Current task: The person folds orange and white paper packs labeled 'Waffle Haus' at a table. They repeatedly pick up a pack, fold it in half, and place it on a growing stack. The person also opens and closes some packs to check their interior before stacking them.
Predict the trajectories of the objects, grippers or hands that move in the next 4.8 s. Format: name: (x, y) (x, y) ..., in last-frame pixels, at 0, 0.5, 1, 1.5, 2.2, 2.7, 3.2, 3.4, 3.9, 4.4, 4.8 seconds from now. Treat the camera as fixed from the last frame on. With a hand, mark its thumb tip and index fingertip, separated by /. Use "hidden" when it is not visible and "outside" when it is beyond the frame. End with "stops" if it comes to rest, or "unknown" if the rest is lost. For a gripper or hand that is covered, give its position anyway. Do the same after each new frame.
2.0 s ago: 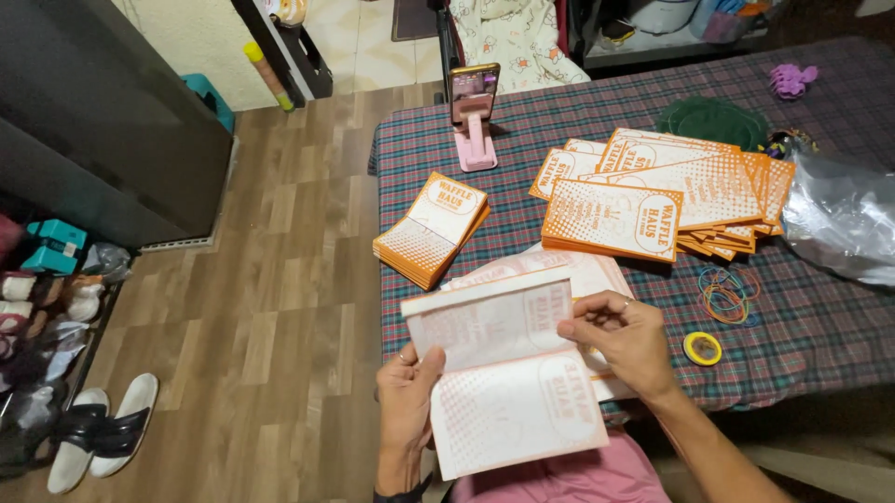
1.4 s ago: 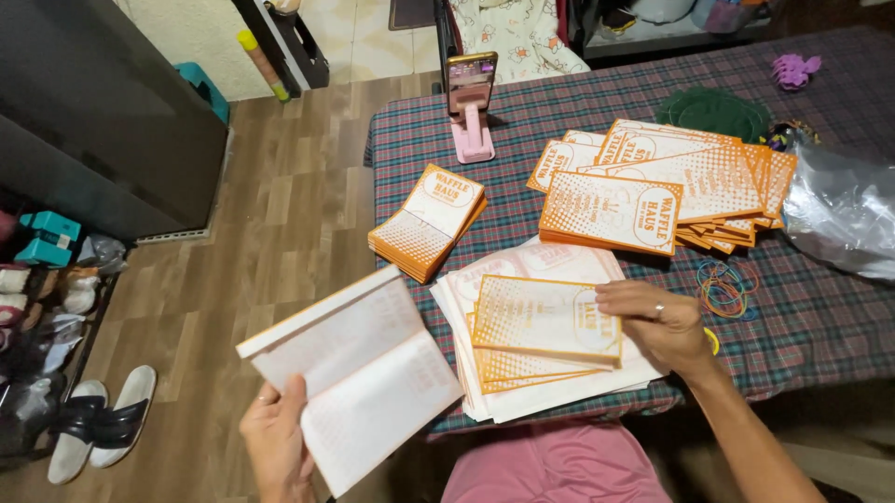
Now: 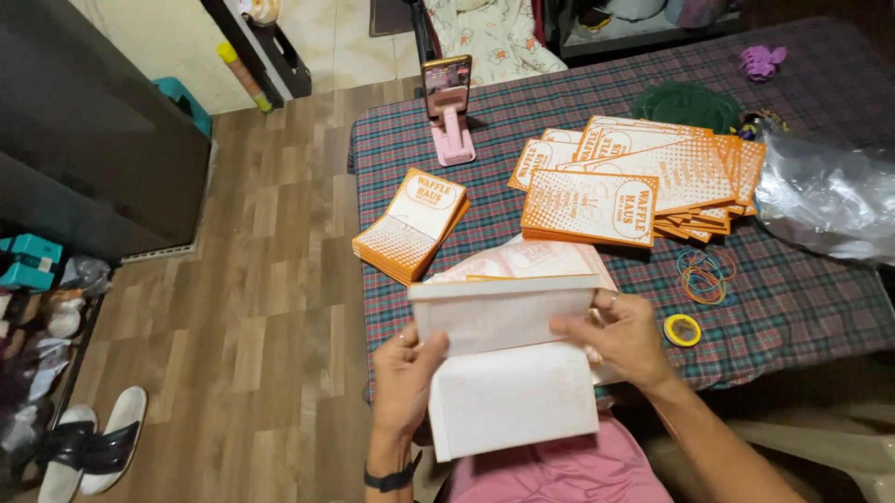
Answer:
folded orange and white paper pack: (506, 361) (548, 315) (548, 315) (548, 315) (548, 315) (548, 315) hidden hidden hidden hidden hidden
nested orange and white paper packs: hidden (594, 205) (578, 297) (570, 343) (538, 356) (353, 373) (416, 373) (471, 377) (509, 369) (398, 373) (416, 383)
single Waffle Haus paper pack: hidden hidden hidden hidden hidden (548, 347) (545, 328) (573, 340) hidden hidden hidden
left hand: (444, 336)/(448, 319) (478, 327)/(499, 327) (479, 306)/(497, 296) (496, 362)/(518, 393) (465, 340)/(467, 354) (279, 368)/(280, 399) (341, 357)/(349, 367) (400, 355)/(408, 356) (437, 348)/(447, 340) (338, 363)/(342, 371) (342, 370)/(350, 382)
right hand: (555, 328)/(558, 304) (637, 252)/(625, 229) (653, 275)/(646, 267) (618, 297)/(614, 288) (589, 314)/(592, 300) (606, 303)/(582, 314) (594, 301)/(571, 308) (575, 317)/(563, 295) (565, 326)/(572, 315) (603, 299)/(598, 284) (578, 313)/(561, 300)

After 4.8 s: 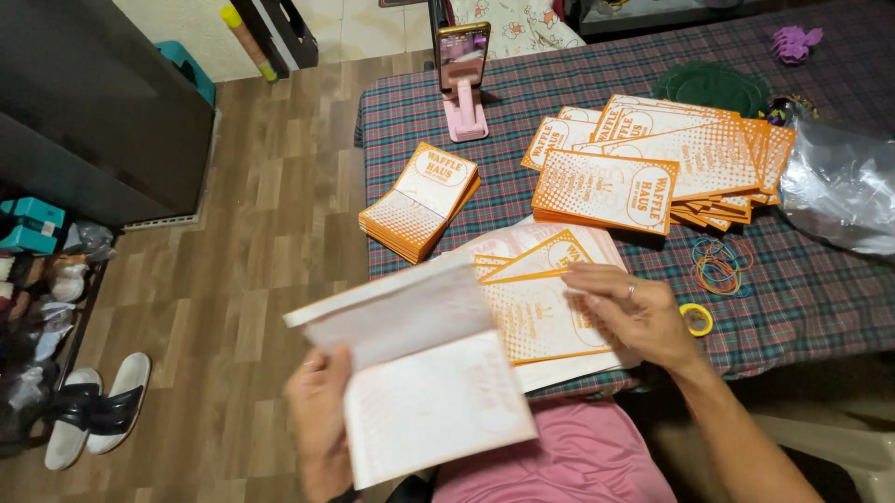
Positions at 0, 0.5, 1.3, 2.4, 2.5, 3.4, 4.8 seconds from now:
nested orange and white paper packs: (420, 363) (491, 350) (550, 341) hidden hidden hidden hidden
nested Waffle Haus paper packs: hidden hidden hidden (591, 311) (587, 319) (552, 341) (373, 344)
left hand: (344, 348)/(352, 360) (404, 336)/(399, 360) (470, 305)/(477, 299) (504, 319)/(537, 330) (505, 327)/(534, 338) (487, 339)/(488, 321) (305, 349)/(304, 339)
right hand: (588, 298)/(571, 284) (596, 295)/(595, 287) (611, 294)/(608, 284) (650, 264)/(644, 256) (642, 267)/(636, 261) (659, 286)/(622, 284) (574, 304)/(561, 263)

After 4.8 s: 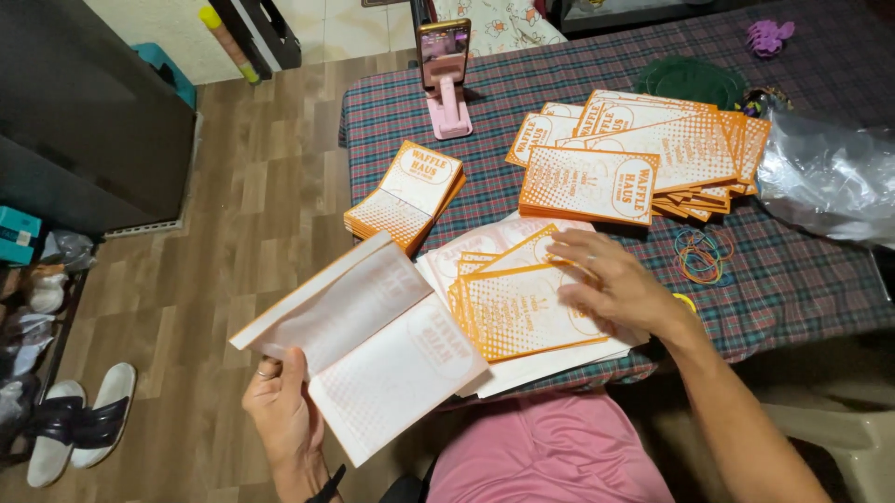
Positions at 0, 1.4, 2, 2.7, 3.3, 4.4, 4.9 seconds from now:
nested Waffle Haus paper packs: (364, 342) (357, 261) (343, 265) (402, 228) (470, 259) (475, 288) (475, 288)
stack of folded Waffle Haus packs: (529, 300) (549, 325) (561, 326) (568, 333) (582, 275) (568, 300) (548, 367)
left hand: (295, 349)/(293, 339) (308, 312)/(320, 319) (290, 320)/(300, 329) (349, 280)/(354, 285) (523, 375)/(442, 258) (552, 318)/(535, 299) (515, 332)/(523, 309)
right hand: (564, 296)/(549, 255) (562, 306)/(540, 272) (568, 329)/(551, 297) (585, 325)/(564, 279) (573, 305)/(594, 281) (559, 334)/(564, 305) (584, 351)/(570, 303)

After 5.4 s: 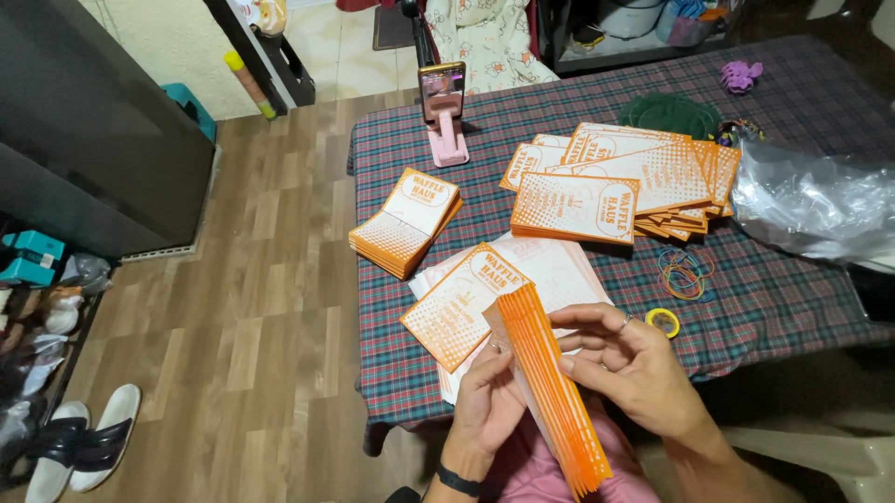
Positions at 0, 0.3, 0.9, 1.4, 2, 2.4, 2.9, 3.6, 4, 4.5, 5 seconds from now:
nested Waffle Haus paper packs: (461, 303) (461, 303) (461, 303) (461, 303) (461, 303) (461, 303) (461, 303) (461, 303) (461, 303) (466, 304) (396, 273)
stack of folded Waffle Haus packs: (548, 388) (553, 386) (553, 388) (552, 389) (552, 387) (550, 389) (552, 391) (534, 352) (536, 334) (614, 304) (580, 312)
left hand: (516, 352)/(527, 319) (515, 351)/(526, 318) (519, 352)/(528, 320) (520, 353)/(526, 318) (517, 352)/(522, 317) (517, 353)/(523, 324) (517, 353)/(520, 317) (502, 340)/(481, 311) (522, 351)/(496, 326) (384, 353)/(414, 310) (333, 311)/(335, 307)
right hand: (562, 365)/(555, 320) (565, 358)/(548, 341) (558, 374)/(546, 344) (555, 376)/(544, 346) (552, 375)/(544, 347) (556, 376)/(546, 351) (556, 371)/(547, 354) (561, 370)/(562, 319) (545, 358)/(537, 325) (633, 302)/(640, 255) (591, 306)/(586, 266)

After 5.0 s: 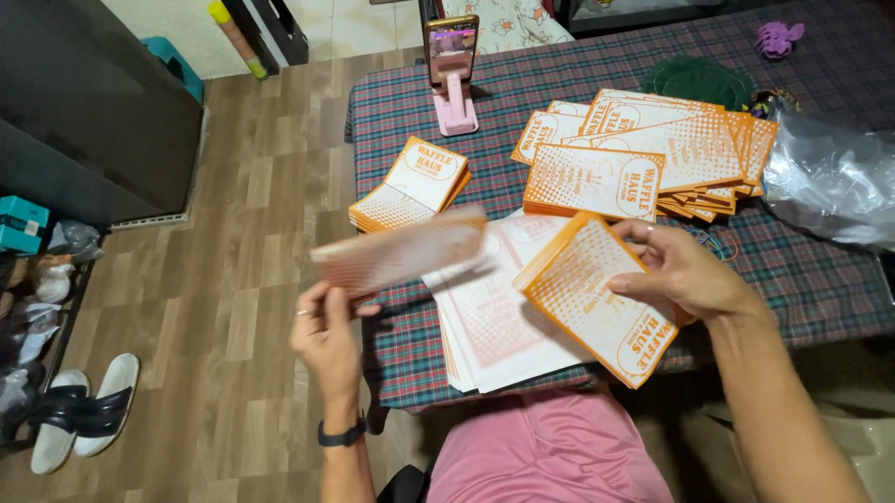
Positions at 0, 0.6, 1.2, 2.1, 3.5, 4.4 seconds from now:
nested Waffle Haus paper packs: (403, 251) (441, 270) (501, 340) (499, 328) (429, 314) (623, 241)
stack of folded Waffle Haus packs: (601, 298) (547, 324) stops
left hand: (335, 291)/(337, 287) (377, 318)/(374, 314) (449, 335)/(428, 354) (424, 316)/(427, 316) (358, 319)/(360, 320) (470, 338)/(459, 325)
right hand: (612, 290)/(607, 247) (552, 246)/(521, 220) (594, 302)/(580, 275) (567, 293)/(570, 243) (582, 301)/(573, 279) (696, 244)/(721, 235)

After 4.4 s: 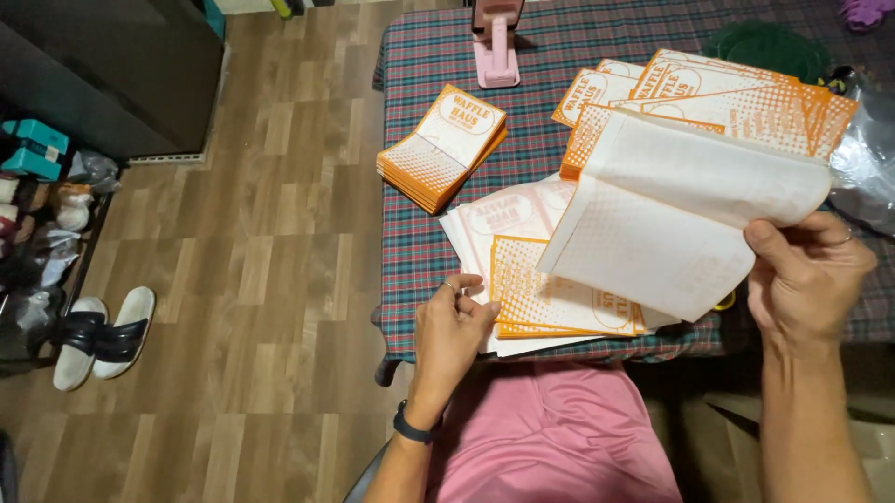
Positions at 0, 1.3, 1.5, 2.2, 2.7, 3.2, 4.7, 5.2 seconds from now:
stack of folded Waffle Haus packs: (559, 293) (569, 298) (565, 295) (565, 295) (565, 298) (575, 313) stops
few folded Waffle Haus packs: hidden (574, 301) (596, 314) (682, 276) (686, 267) (594, 282) (606, 275) (600, 288)
left hand: (494, 305)/(483, 290) (511, 310)/(501, 297) (532, 327)/(538, 319) (518, 305)/(494, 263) (518, 286)/(501, 252) (488, 268)/(477, 229) (516, 276)/(528, 261) (532, 308)/(545, 298)
right hand: (751, 228)/(782, 220) (661, 281)/(632, 293) (649, 306)/(634, 251) (709, 293)/(718, 266) (712, 287)/(720, 256) (625, 286)/(624, 259) (652, 240)/(644, 229) (644, 252)/(636, 241)

